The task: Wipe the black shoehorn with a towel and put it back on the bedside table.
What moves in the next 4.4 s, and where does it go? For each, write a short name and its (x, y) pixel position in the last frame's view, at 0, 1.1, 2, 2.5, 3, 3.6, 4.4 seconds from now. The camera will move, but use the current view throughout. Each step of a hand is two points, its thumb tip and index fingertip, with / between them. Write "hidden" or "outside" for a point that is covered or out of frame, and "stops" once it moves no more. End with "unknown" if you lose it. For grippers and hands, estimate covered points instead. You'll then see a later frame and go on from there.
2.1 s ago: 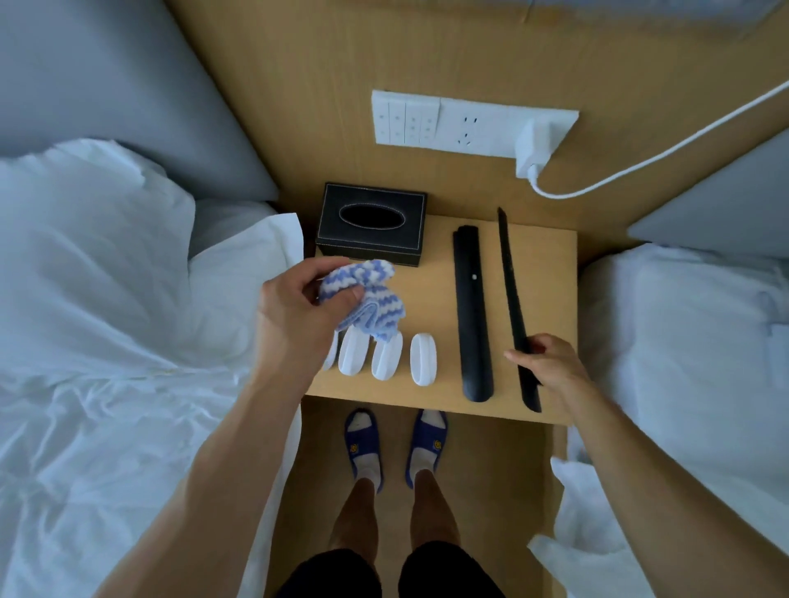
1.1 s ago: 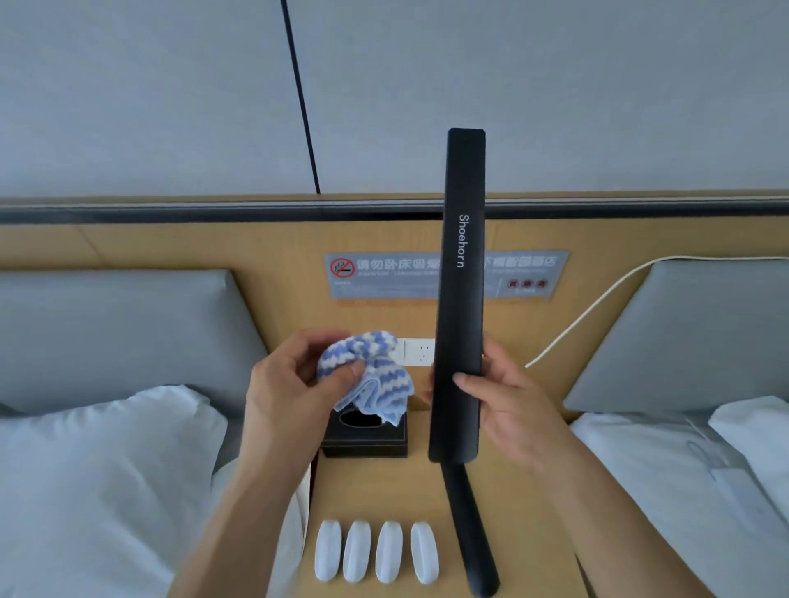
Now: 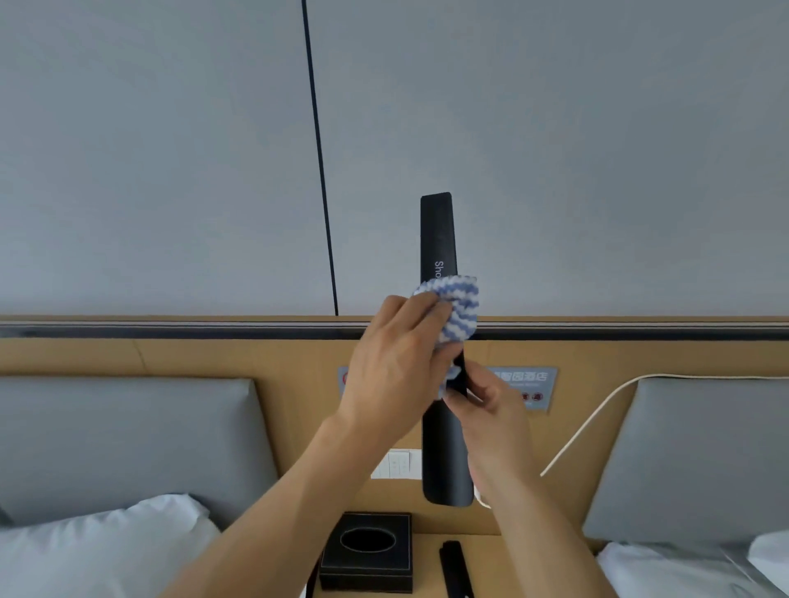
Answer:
blue and white striped towel: (454, 314) (446, 224) (453, 355) (372, 331) (418, 359) (411, 385) (395, 352)
black shoehorn: (443, 349) (435, 315) (485, 339) (489, 337) (484, 336) (453, 335) (437, 390)
left hand: (447, 343)/(443, 309) (432, 221)/(438, 201) (410, 363)/(439, 360) (326, 349)/(356, 334) (381, 374)/(406, 356) (408, 376)/(424, 361) (388, 336)/(392, 323)
right hand: (440, 386)/(432, 360) (433, 358)/(429, 315) (502, 330)/(455, 331) (521, 333)/(490, 323) (483, 332)/(458, 327) (429, 378)/(432, 339) (445, 375)/(431, 379)

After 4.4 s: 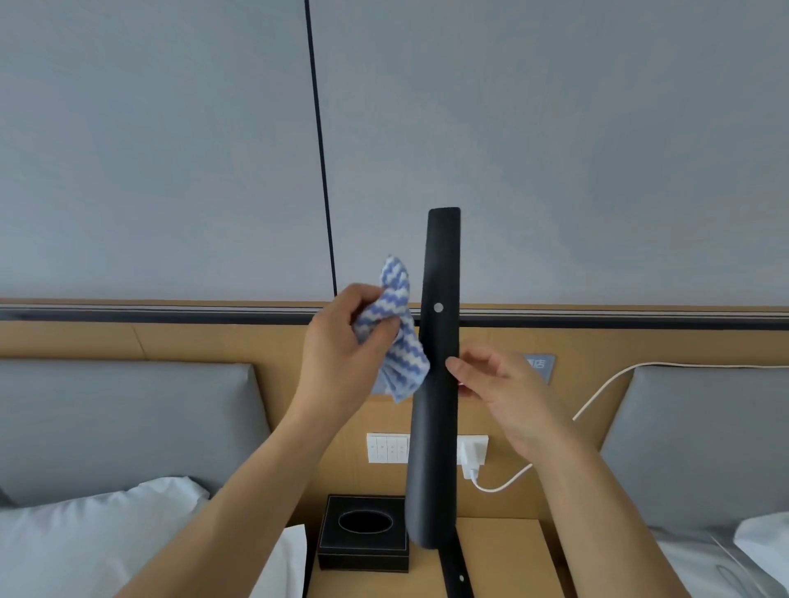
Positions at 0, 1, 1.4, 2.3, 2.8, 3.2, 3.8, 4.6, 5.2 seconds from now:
blue and white striped towel: (397, 335) (429, 201) (472, 279) (365, 330) (391, 338) (458, 378) (446, 454) (419, 516) (441, 553)
black shoehorn: (438, 374) (424, 364) (447, 342) (487, 326) (475, 337) (467, 376) (470, 435) (489, 586) outside
left hand: (390, 320)/(394, 306) (395, 209)/(421, 186) (445, 294)/(466, 271) (349, 331)/(357, 324) (379, 340)/(381, 336) (446, 373)/(453, 359) (444, 453)/(454, 431) (410, 517)/(416, 495) (434, 555)/(439, 534)
right hand: (446, 360)/(432, 362) (430, 352)/(418, 321) (451, 337)/(454, 305) (523, 319)/(505, 306) (497, 331)/(487, 321) (485, 370)/(472, 357) (461, 446)/(464, 412) (472, 588)/(487, 564) outside

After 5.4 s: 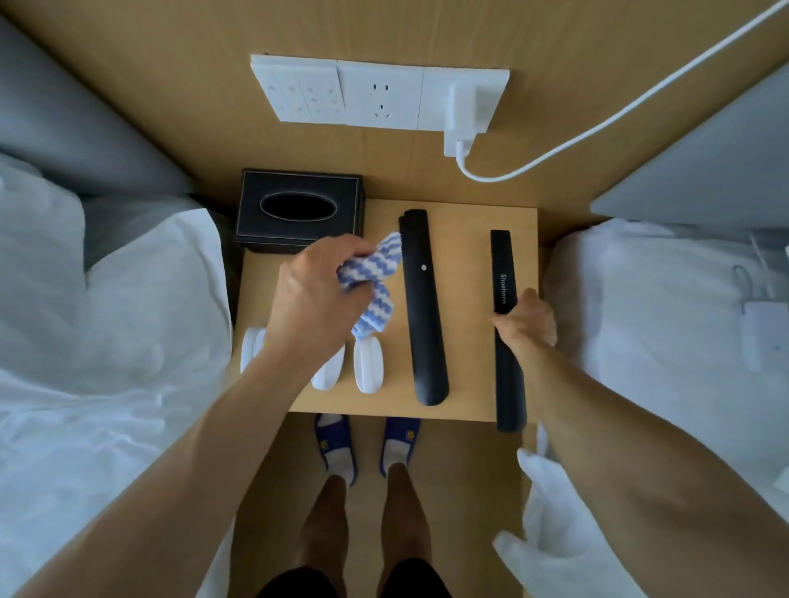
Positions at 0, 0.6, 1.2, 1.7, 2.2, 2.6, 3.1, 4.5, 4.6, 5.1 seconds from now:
blue and white striped towel: (375, 277) (357, 281) (298, 300) (198, 279) hidden hidden hidden hidden hidden hidden
black shoehorn: (507, 328) (481, 284) hidden hidden hidden hidden hidden hidden hidden hidden
black shoehorn: (424, 306) (424, 306) (409, 313) (125, 551) hidden hidden hidden hidden hidden hidden
left hand: (363, 281)/(372, 253) (348, 281)/(351, 258) (292, 304)/(289, 277) (194, 284)/(182, 244) unknown
right hand: (491, 314)/(517, 307) (468, 308)/(502, 290) (418, 339)/(449, 325) (367, 370)/(371, 306) (293, 271)/(235, 159) unknown

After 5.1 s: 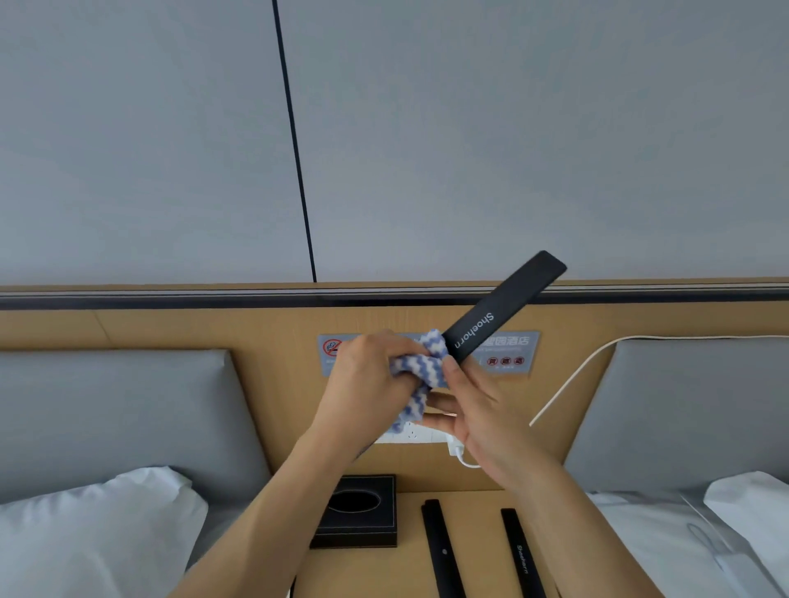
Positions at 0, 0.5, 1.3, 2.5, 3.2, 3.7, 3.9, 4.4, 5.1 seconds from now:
blue and white striped towel: (422, 372) (416, 375) (427, 234) (450, 351) (351, 365) (396, 363) (424, 372) (450, 430) (437, 522)
black shoehorn: (449, 349) (445, 382) (445, 387) (466, 354) (483, 359) (446, 357) (439, 368) (479, 422) (484, 550)
left hand: (410, 376)/(436, 366) (424, 373)/(425, 359) (409, 243)/(428, 214) (433, 363)/(437, 359) (339, 371)/(344, 369) (387, 388)/(390, 378) (416, 383)/(424, 374) (439, 435)/(458, 411) (432, 525)/(435, 505)
right hand: (441, 354)/(418, 340) (431, 388)/(444, 364) (446, 396)/(439, 362) (482, 346)/(459, 342) (505, 363)/(485, 351) (456, 362)/(439, 348) (452, 367)/(436, 351) (461, 449)/(468, 410) (471, 568)/(488, 537)

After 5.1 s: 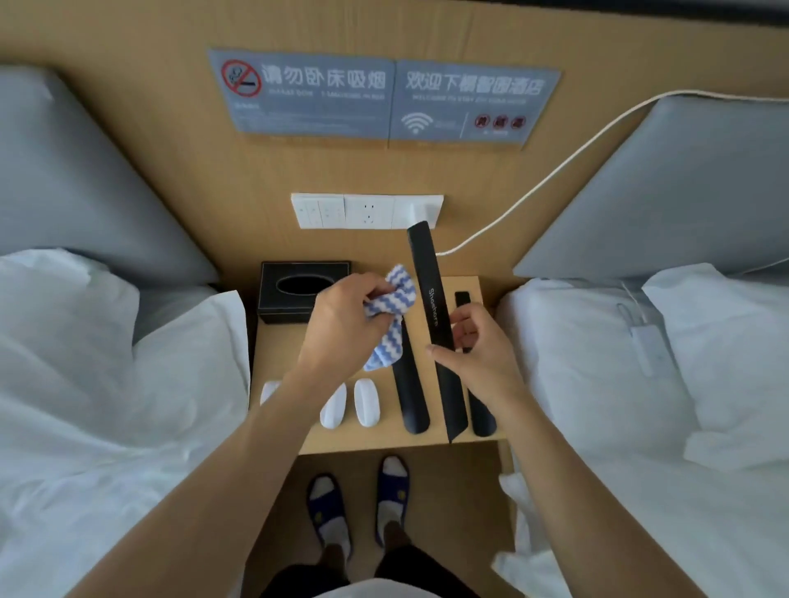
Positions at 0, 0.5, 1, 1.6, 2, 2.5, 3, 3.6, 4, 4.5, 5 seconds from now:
blue and white striped towel: (391, 308) (372, 333) (367, 330) (359, 333) (342, 340) (323, 334) (271, 301) (297, 84) (367, 51) outside outside
black shoehorn: (439, 330) (443, 357) (442, 341) stops
black shoehorn: (408, 374) (408, 374) (408, 374) (408, 374) (373, 301) (338, 315) (320, 356) (316, 200) (332, 154) (326, 77) (355, 17)
left hand: (385, 311)/(390, 292) (368, 335)/(369, 323) (364, 333)/(365, 320) (355, 336)/(354, 322) (338, 344)/(337, 329) (319, 335)/(316, 320) (268, 303)/(259, 281) (273, 125)/(285, 60) (331, 119)/(334, 96) outside outside
right hand: (424, 347)/(446, 321) (432, 363)/(450, 355) (434, 340)/(452, 333) (411, 350)/(432, 335) (399, 379)/(415, 358) (386, 363)/(397, 341) (366, 363)/(344, 310) (349, 259)/(338, 212) (356, 220)/(340, 175) (340, 176)/(315, 133) (343, 86)/(328, 26)

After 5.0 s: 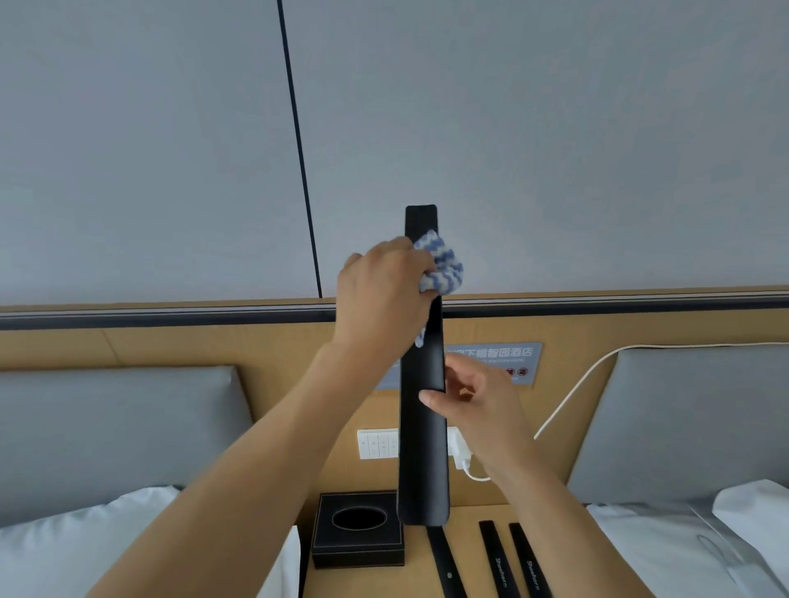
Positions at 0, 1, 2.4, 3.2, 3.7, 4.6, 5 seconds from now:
blue and white striped towel: (438, 270) (426, 351) (414, 398) (394, 415) (431, 331) (394, 235) (445, 314)
black shoehorn: (423, 366) (491, 354) (454, 368) (441, 418) (442, 413) (427, 396) (433, 378)
left hand: (428, 273)/(424, 267) (409, 355)/(416, 346) (421, 388)/(407, 395) (398, 389)/(395, 392) (420, 356)/(433, 335) (374, 250)/(392, 231) (428, 329)/(443, 318)
right hand: (417, 391)/(414, 375) (499, 353)/(481, 345) (438, 408)/(435, 378) (441, 421)/(441, 405) (440, 411)/(432, 383) (430, 396)/(416, 364) (437, 383)/(435, 343)

